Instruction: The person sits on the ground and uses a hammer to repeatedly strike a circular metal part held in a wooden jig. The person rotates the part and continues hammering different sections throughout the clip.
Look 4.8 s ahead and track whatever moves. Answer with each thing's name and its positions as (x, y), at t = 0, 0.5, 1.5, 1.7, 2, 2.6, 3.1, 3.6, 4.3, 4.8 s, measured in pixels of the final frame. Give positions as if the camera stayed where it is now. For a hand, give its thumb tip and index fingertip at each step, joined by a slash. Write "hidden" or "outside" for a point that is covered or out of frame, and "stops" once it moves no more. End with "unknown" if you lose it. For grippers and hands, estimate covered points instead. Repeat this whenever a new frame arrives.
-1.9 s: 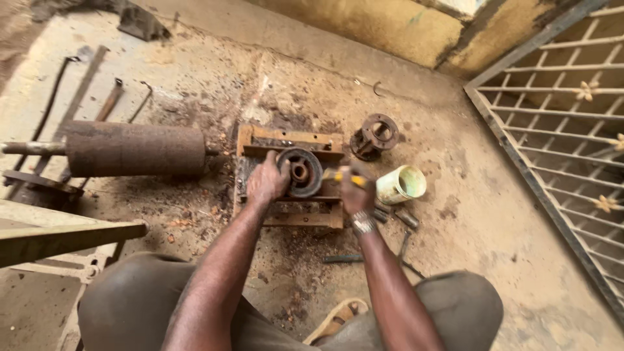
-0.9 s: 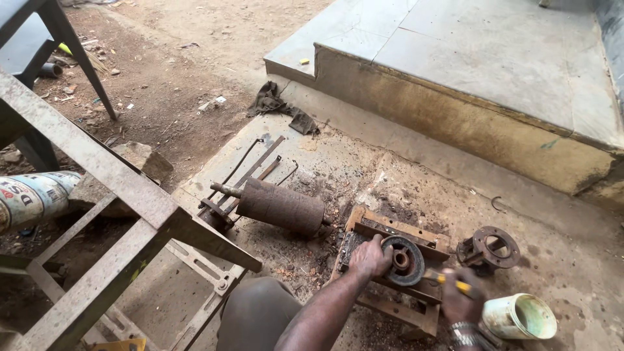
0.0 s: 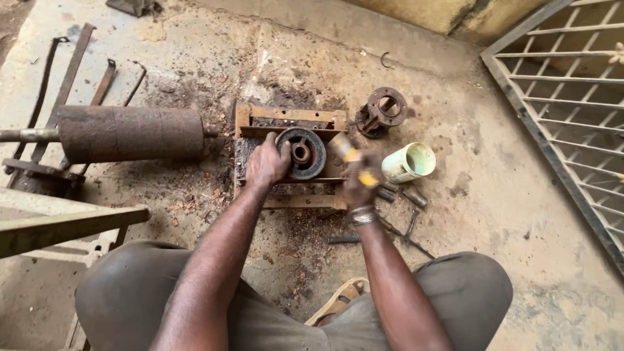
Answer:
round rusty metal housing: (301, 153) (303, 152) (306, 153) (307, 152) (307, 152) (311, 145) (311, 146) (309, 150) (306, 151) (305, 153)
left hand: (286, 145)/(274, 141) (288, 142)/(275, 135) (292, 142)/(281, 141) (292, 143)/(280, 141) (292, 142)/(282, 141) (297, 134)/(286, 132) (297, 136)/(285, 135) (298, 139)/(284, 136) (291, 141)/(283, 142) (291, 139)/(278, 131)
right hand: (361, 153)/(360, 151) (365, 146)/(358, 152) (359, 153)/(356, 158) (350, 152)/(349, 153) (356, 150)/(356, 151) (354, 141)/(360, 143) (363, 142)/(363, 147) (345, 154)/(349, 157) (351, 147)/(354, 148) (345, 148)/(346, 153)

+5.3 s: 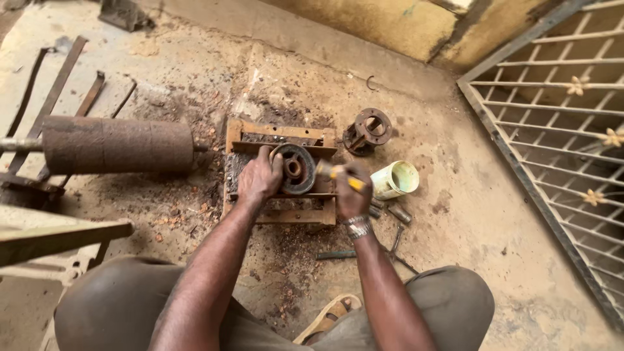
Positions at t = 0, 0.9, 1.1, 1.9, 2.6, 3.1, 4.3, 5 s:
yellow-handled scraper tool: (341, 175) (328, 176) (339, 177) (331, 183) (346, 179) (342, 175) (324, 182) (323, 185)
right hand: (333, 167)/(336, 174) (332, 165)/(333, 169) (337, 160)/(336, 168) (335, 169)/(339, 172) (334, 173)/(336, 178) (335, 167)/(336, 171) (319, 170)/(321, 178) (325, 170)/(326, 174)

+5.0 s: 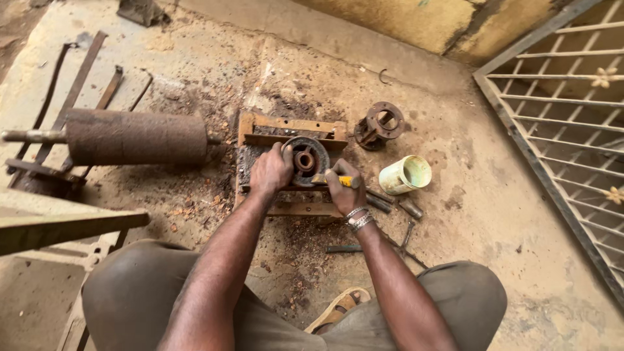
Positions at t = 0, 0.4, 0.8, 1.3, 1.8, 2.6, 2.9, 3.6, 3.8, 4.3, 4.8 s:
yellow-handled scraper tool: (333, 179) (352, 172) (342, 173) (335, 174) (332, 174) (328, 176) stops
left hand: (290, 146)/(282, 150) (290, 147)/(283, 152) (292, 146)/(284, 150) (291, 145)/(285, 150) (293, 146)/(286, 152) (293, 142)/(284, 145) (291, 142)/(284, 147) (291, 143)/(285, 151) (291, 140)/(283, 148) (282, 134)/(285, 149) (285, 131)/(289, 155)
right hand: (336, 164)/(337, 168) (345, 165)/(345, 170) (344, 163)/(344, 169) (335, 162)/(336, 170) (335, 160)/(337, 164) (324, 164)/(329, 173) (325, 159)/(329, 168) (320, 166)/(326, 173) (328, 158)/(331, 166) (321, 162)/(324, 169) (321, 159)/(325, 166)

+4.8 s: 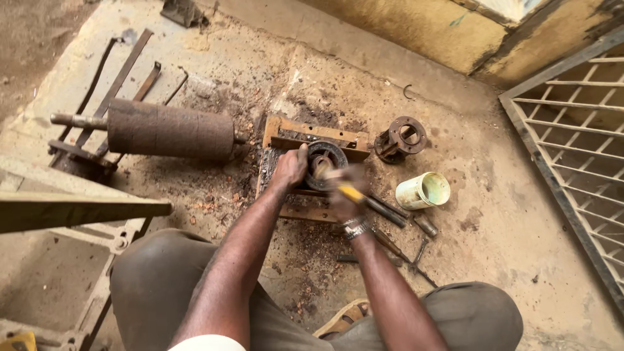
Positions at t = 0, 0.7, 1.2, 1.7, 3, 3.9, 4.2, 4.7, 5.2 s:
round rusty metal housing: (323, 165) (322, 166) (321, 166) (319, 166) (309, 167) (315, 168) stops
yellow-handled scraper tool: (344, 187) (345, 177) (345, 176) (340, 171) (326, 165) (340, 154) (346, 154) (363, 153) (363, 153)
left hand: (305, 137)/(307, 161) (307, 136)/(302, 166) (307, 137)/(304, 165) (305, 134)/(301, 165) (291, 136)/(291, 164) (298, 138)/(300, 162) (300, 139)/(301, 156) (304, 142)/(302, 150) (305, 144)/(301, 150)
right hand: (340, 167)/(342, 175) (332, 169)/(334, 172) (332, 166)/(335, 169) (330, 160)/(334, 164) (321, 147)/(324, 149) (329, 140)/(331, 146) (332, 136)/(332, 140) (350, 139)/(349, 142) (350, 135)/(348, 139)

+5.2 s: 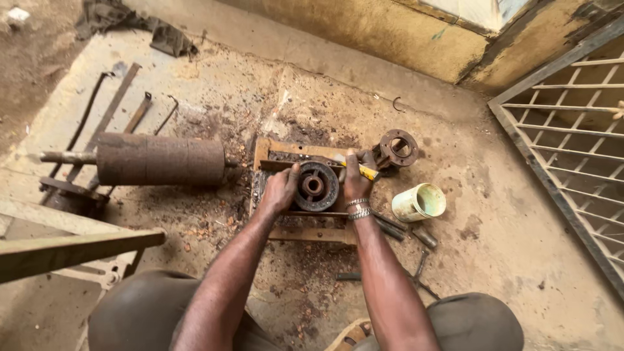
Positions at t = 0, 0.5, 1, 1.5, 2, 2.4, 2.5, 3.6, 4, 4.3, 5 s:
round rusty metal housing: (314, 185) (307, 181) (292, 177) (297, 176) (287, 188) (285, 191) (287, 190) (306, 183) (311, 179) stops
yellow-handled scraper tool: (357, 168) (400, 235) (374, 221) (372, 220) (364, 231) (360, 229) (361, 229) (358, 211) (351, 183) (338, 174) (354, 183)
left hand: (298, 163)/(295, 168) (302, 172)/(290, 173) (284, 156)/(278, 168) (300, 158)/(285, 162) (281, 206)/(289, 176) (263, 217)/(271, 184) (264, 222)/(270, 189) (301, 170)/(297, 177) (304, 164)/(303, 167) (308, 166)/(307, 170) (308, 167)/(306, 162)
right hand: (342, 150)/(341, 155) (376, 230)/(379, 229) (361, 221)/(368, 221) (359, 223)/(367, 218) (350, 241)/(361, 220) (344, 235)/(352, 225) (346, 234)/(350, 224) (355, 209)/(352, 209) (339, 187)/(348, 179) (337, 173)/(338, 178) (352, 190)/(352, 184)

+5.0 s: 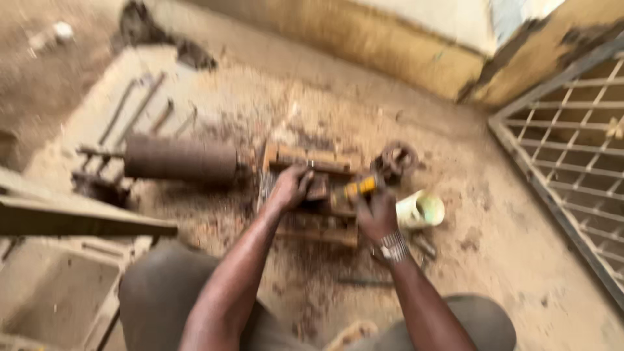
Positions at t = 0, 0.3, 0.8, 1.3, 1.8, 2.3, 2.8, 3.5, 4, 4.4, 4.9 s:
round rusty metal housing: (316, 188) (309, 187) (302, 184) (304, 187) (299, 185) (307, 181) (311, 182) (310, 182) (305, 190) (311, 194) (314, 192)
yellow-handled scraper tool: (356, 189) (350, 210) (353, 212) (365, 209) (359, 213) (366, 209) (364, 205) (367, 195) (370, 212) (373, 204) (334, 204)
left hand: (313, 174)/(311, 169) (317, 189)/(298, 164) (308, 186)/(292, 160) (309, 188)/(296, 174) (305, 178)/(301, 175) (307, 158)/(306, 155) (315, 164)/(305, 160) (315, 162)/(308, 155) (301, 172)/(299, 180) (304, 172)/(300, 188) (311, 171)/(310, 178)
right hand: (354, 195)/(355, 190) (346, 209)/(348, 205) (347, 210)/(351, 209) (362, 203)/(361, 206) (356, 210)/(356, 216) (366, 205)/(365, 202) (362, 201)/(363, 197) (343, 184)/(347, 180) (367, 212)/(371, 206) (371, 206)/(382, 198) (330, 204)/(338, 199)

